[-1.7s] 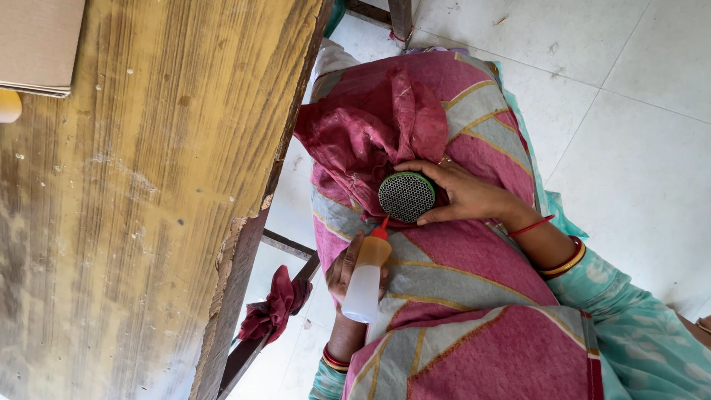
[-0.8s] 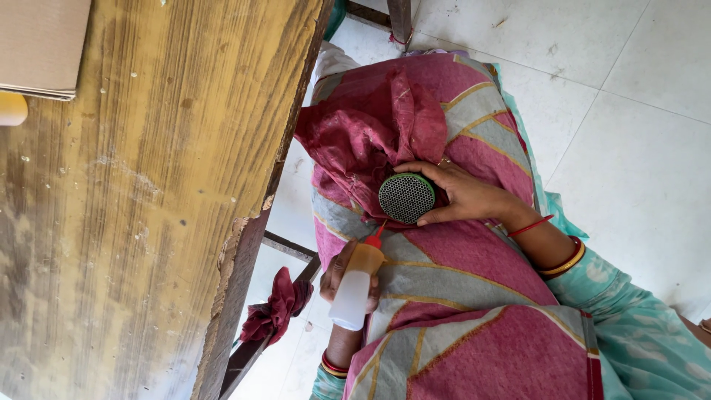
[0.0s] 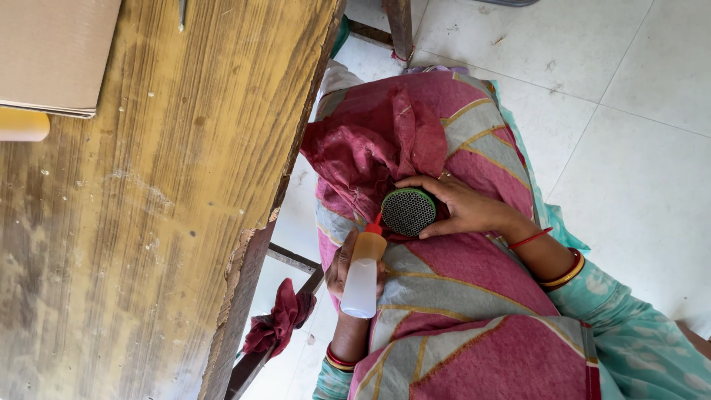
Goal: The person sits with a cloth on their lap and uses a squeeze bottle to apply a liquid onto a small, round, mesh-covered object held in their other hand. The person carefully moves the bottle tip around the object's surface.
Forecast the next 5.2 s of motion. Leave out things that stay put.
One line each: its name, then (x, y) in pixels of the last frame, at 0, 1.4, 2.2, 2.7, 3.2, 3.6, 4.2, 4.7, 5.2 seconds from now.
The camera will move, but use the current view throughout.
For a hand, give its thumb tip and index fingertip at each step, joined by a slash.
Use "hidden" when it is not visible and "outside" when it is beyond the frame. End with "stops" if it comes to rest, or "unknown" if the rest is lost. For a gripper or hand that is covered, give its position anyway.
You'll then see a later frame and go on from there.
left hand: (380, 256)/(356, 233) (384, 258)/(356, 232) (383, 255)/(368, 240) (381, 255)/(364, 238) (383, 258)/(363, 239) (382, 259)/(365, 243) (382, 265)/(360, 243) stops

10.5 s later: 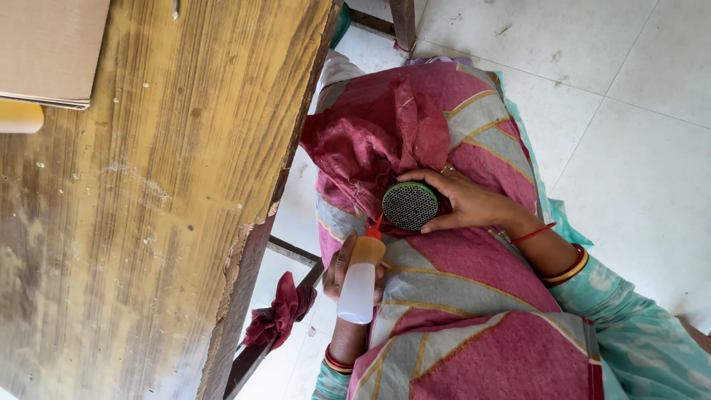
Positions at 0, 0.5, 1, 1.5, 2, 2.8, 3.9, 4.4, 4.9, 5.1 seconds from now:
squeeze bottle with red nozzle: (361, 278) (365, 275) (365, 276) (364, 278) (364, 279) (364, 282) (366, 287) (369, 288) (373, 287) (355, 284)
left hand: (381, 260)/(365, 243) (385, 258)/(364, 239) (386, 259)/(364, 241) (385, 260)/(367, 244) (383, 259)/(358, 238) (387, 261)/(368, 245) (390, 271)/(361, 245) (395, 273)/(366, 244) (397, 273)/(367, 244) (380, 273)/(356, 245)

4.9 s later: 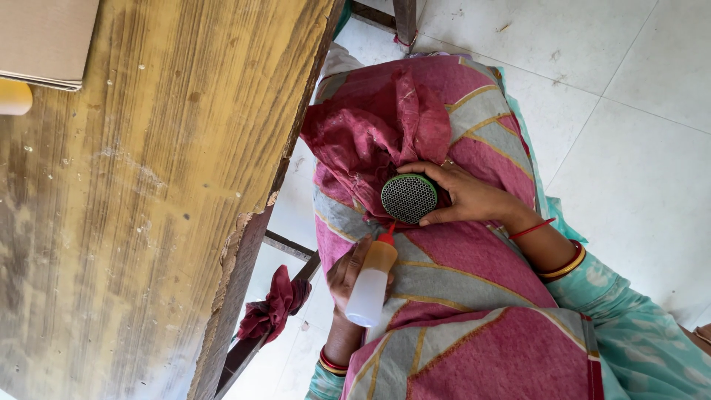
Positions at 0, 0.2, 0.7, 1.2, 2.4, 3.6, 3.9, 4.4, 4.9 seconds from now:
squeeze bottle with red nozzle: (371, 281) (352, 278) (366, 267) (364, 268) (369, 268) (370, 265) (366, 268) (366, 262) (343, 250)
left hand: (395, 268)/(366, 239) (378, 267)/(354, 239) (385, 252)/(359, 228) (383, 251)/(368, 237) (388, 245)/(366, 233) (389, 245)/(362, 228) (384, 248)/(357, 228) (384, 241)/(356, 219) (371, 239)/(352, 214)

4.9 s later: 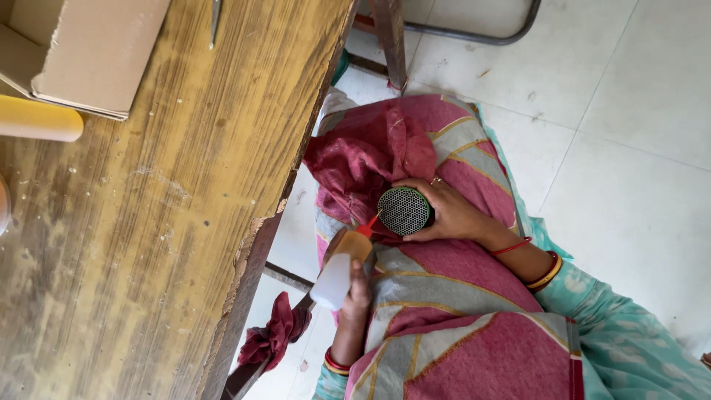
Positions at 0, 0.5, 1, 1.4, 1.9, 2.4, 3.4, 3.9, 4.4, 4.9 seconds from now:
squeeze bottle with red nozzle: (341, 269) (306, 312) (350, 307) (366, 290) (366, 281) (356, 265) (350, 252) (315, 228) (324, 231) (364, 247)
round mesh-like tube bundle with green band: (404, 210) (415, 193) (423, 189) (420, 186) (422, 177) (419, 172) (415, 157) (438, 135) (436, 136) (426, 141)
crumpled red rag: (371, 164) (420, 164) (448, 155) (445, 147) (447, 136) (447, 122) (448, 100) (462, 87) stops
left hand: (366, 258)/(348, 237) (305, 311)/(330, 283) (373, 300)/(345, 250) (394, 275)/(357, 234) (400, 266)/(361, 225) (386, 251)/(358, 216) (386, 239)/(357, 203) (314, 228)/(342, 197) (328, 230)/(345, 192) (393, 239)/(359, 191)
right hand: (406, 242)/(396, 186) (398, 229)/(426, 161) (400, 224)/(438, 156) (399, 219)/(434, 154) (401, 214)/(435, 144) (399, 209)/(432, 139) (398, 194)/(427, 124) (413, 179)/(459, 97) (413, 179)/(457, 97) (406, 182)/(440, 107)

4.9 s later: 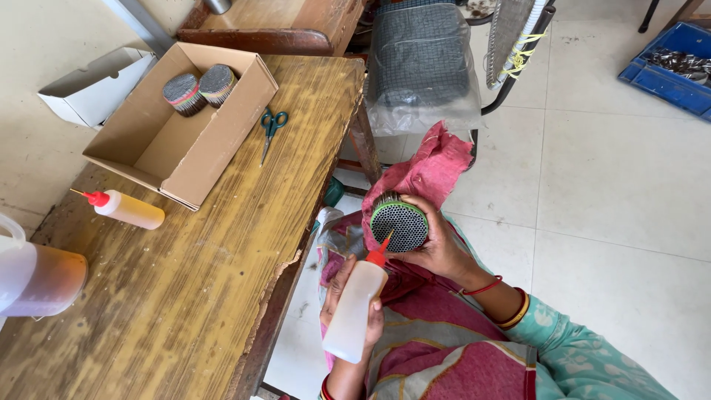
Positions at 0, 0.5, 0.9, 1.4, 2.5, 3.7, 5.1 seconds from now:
squeeze bottle with red nozzle: (354, 309) (366, 312) (321, 299) (329, 302) (383, 311) (383, 314) (336, 310)
round mesh-like tube bundle with green band: (399, 223) (397, 227) (409, 213) (409, 215) (396, 225) (393, 227) (411, 212)
left hand: (378, 297)/(351, 263) (397, 292)/(362, 264) (328, 294)/(339, 267) (335, 298)/(346, 269) (406, 296)/(378, 265) (405, 298)/(378, 268) (351, 307)/(347, 273)
right hand: (389, 257)/(405, 198) (388, 260)/(403, 201) (397, 249)/(418, 186) (396, 251)/(415, 189) (392, 256)/(402, 200) (386, 258)/(396, 202) (400, 248)/(420, 186)

